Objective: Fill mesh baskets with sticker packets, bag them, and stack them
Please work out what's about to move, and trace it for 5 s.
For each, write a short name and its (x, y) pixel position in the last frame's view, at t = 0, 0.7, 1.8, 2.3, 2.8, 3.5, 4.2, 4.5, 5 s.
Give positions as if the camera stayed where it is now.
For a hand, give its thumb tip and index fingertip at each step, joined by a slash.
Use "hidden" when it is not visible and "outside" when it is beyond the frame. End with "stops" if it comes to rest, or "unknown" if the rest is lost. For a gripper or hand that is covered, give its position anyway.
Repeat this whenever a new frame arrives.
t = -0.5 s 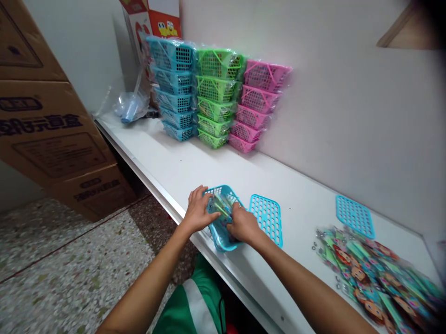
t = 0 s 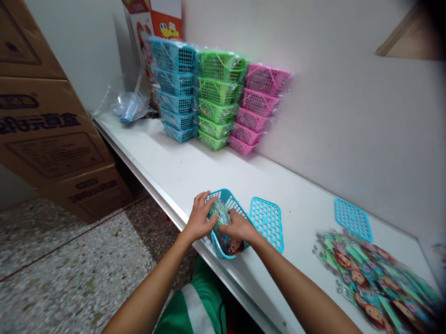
blue mesh basket: (228, 224) (229, 222) (227, 214) stops
thick bunch of sticker packets: hidden hidden hidden hidden hidden (295, 275) (300, 269) (296, 267) (307, 299)
sticker packet with red-haired girl: hidden hidden hidden (345, 225) (345, 225) (334, 218) (343, 224) stops
sticker packet with brown-haired doll: hidden hidden hidden (306, 214) (306, 214) (306, 214) (306, 214) (304, 213) (299, 297)
left hand: (215, 215)/(218, 199) (217, 219)/(220, 202) (227, 224)/(239, 211) unknown
right hand: (220, 227)/(227, 217) (223, 232)/(226, 209) outside (367, 261)/(374, 256) (408, 269)/(390, 258) (342, 224)/(340, 220) (329, 227)/(327, 234) (311, 220)/(309, 214) (323, 299)/(307, 287)

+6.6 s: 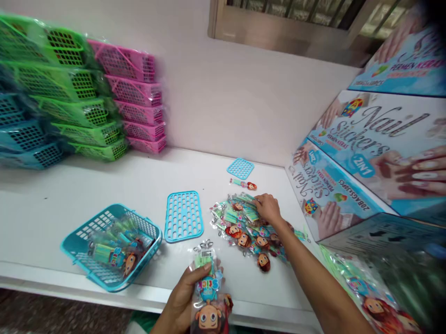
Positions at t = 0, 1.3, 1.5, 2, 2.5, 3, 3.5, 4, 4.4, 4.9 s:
thick bunch of sticker packets: (208, 291) (214, 270) (210, 272) (212, 266) (211, 267) (208, 264) (212, 264) (208, 262) (206, 261) (211, 274)
left hand: (213, 266)/(216, 262) (213, 250)/(211, 237) (209, 252)/(212, 241) (213, 248)/(212, 235) (211, 250)/(210, 247) (206, 248)/(207, 240) (208, 244)/(209, 233) (206, 252)/(210, 248) (203, 245)/(205, 236) (212, 257)/(213, 247)
right hand: (255, 200)/(254, 199) (226, 223)/(227, 235) (243, 198)/(245, 194) (221, 234)/(216, 238) (259, 202)/(256, 201) (233, 201)/(232, 198) (220, 228)/(223, 239) (247, 190)/(248, 182) (243, 191)/(240, 191) (251, 208)/(249, 199)

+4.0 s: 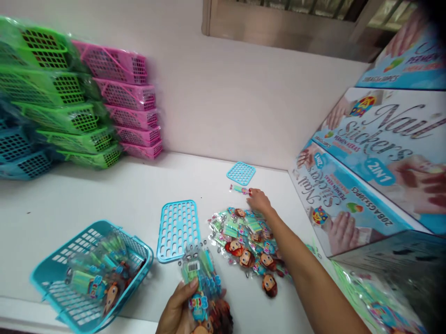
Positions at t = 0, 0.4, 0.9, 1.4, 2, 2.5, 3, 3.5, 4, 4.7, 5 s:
thick bunch of sticker packets: (204, 292) (203, 290) (207, 307) (210, 316) (213, 330) (207, 320) (209, 320) (208, 314) (201, 313) (209, 328) outside
left hand: (202, 279)/(207, 273) (199, 270)/(202, 257) (208, 285)/(210, 271) (211, 283)/(213, 280) (214, 293)/(216, 288) (207, 291)/(211, 281) (208, 291)/(215, 272) (206, 289)/(211, 268) (199, 298)/(205, 275) (213, 312)/(214, 286) (206, 324)/(214, 304)
right hand: (249, 198)/(250, 189) (245, 201)/(241, 201) (254, 221)/(251, 210) (257, 224)/(247, 217) (236, 281)/(220, 268) (259, 216)/(256, 215) (239, 243)/(238, 239) (236, 253)/(232, 253) (256, 216)/(252, 210) (225, 273)/(221, 280) (224, 307)/(223, 308)

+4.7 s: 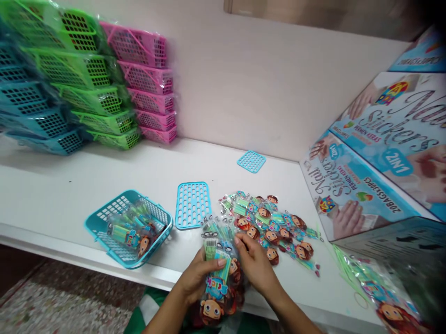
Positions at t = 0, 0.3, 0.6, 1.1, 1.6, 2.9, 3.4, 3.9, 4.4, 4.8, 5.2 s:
thick bunch of sticker packets: (221, 273) (216, 283) (229, 297) (223, 284) (217, 263) (220, 273) (221, 269) (216, 269) (212, 269) (215, 268) (209, 265)
left hand: (225, 262)/(225, 246) (219, 269)/(225, 258) (223, 302)/(234, 282) (223, 275)/(227, 266) (213, 240)/(219, 237) (215, 249)/(219, 247) (213, 247)/(218, 246) (211, 247)/(214, 244) (204, 248)/(208, 245) (207, 248)/(210, 245) (200, 248)/(203, 246)
right hand: (235, 236)/(231, 243) (233, 260)/(232, 262) (235, 226)/(216, 238) (236, 218)/(234, 209) (240, 222)/(234, 223) (260, 231)/(253, 223) (289, 213)/(282, 201) (232, 238)/(225, 239) (259, 215)/(255, 211) (229, 248)/(222, 240) (245, 215)/(244, 208)

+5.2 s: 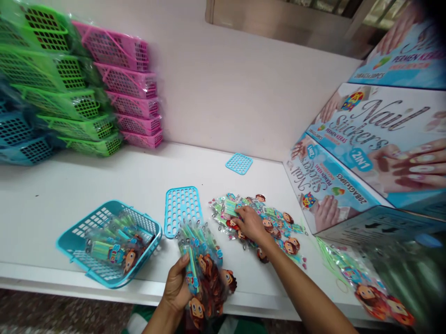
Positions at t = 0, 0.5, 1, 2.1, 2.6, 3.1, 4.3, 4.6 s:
blue mesh basket: (109, 243) (109, 243) (109, 243) (109, 243) (109, 243) (109, 243) (98, 253) (100, 255)
thick bunch of sticker packets: (202, 273) (206, 270) hidden (205, 292) (198, 300) (189, 295) (84, 265) (95, 256)
right hand: (235, 217)/(235, 210) (221, 236)/(218, 232) (214, 220)/(215, 218) (208, 263)/(202, 232) (208, 271)/(221, 236) (179, 295)/(188, 254) (117, 236)/(71, 240) (115, 249)/(79, 280)

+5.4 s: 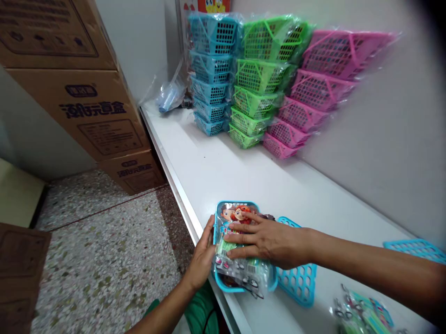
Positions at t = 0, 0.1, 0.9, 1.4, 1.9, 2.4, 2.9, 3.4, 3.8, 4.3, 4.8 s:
blue mesh basket: (241, 246) (242, 245) (243, 263) (254, 275) (254, 279) (269, 297) (279, 304) (278, 309) (279, 309) (258, 257) (266, 286)
thick bunch of sticker packets: (243, 250) (245, 250) (250, 254) (252, 263) (253, 273) (268, 285) (268, 283) (277, 302) (275, 300) (257, 270) (268, 297)
left hand: (220, 242)/(215, 216) (222, 242)/(216, 216) (228, 260)/(215, 234) (235, 277)/(222, 246) (244, 280)/(255, 247) (258, 308)/(267, 245) (255, 301)/(266, 251) (256, 297)/(270, 262) (255, 296)/(272, 262) (252, 264)/(266, 255) (265, 311)/(292, 274)
right hand: (262, 259)/(230, 259) (273, 279)/(229, 257) (273, 253)/(282, 223) (265, 258)/(264, 225) (265, 262)/(258, 227) (280, 266)/(280, 242) (266, 289)/(274, 257) (291, 269)/(285, 250) (273, 266)/(269, 263) (266, 255)/(260, 247) (284, 270)/(272, 264)

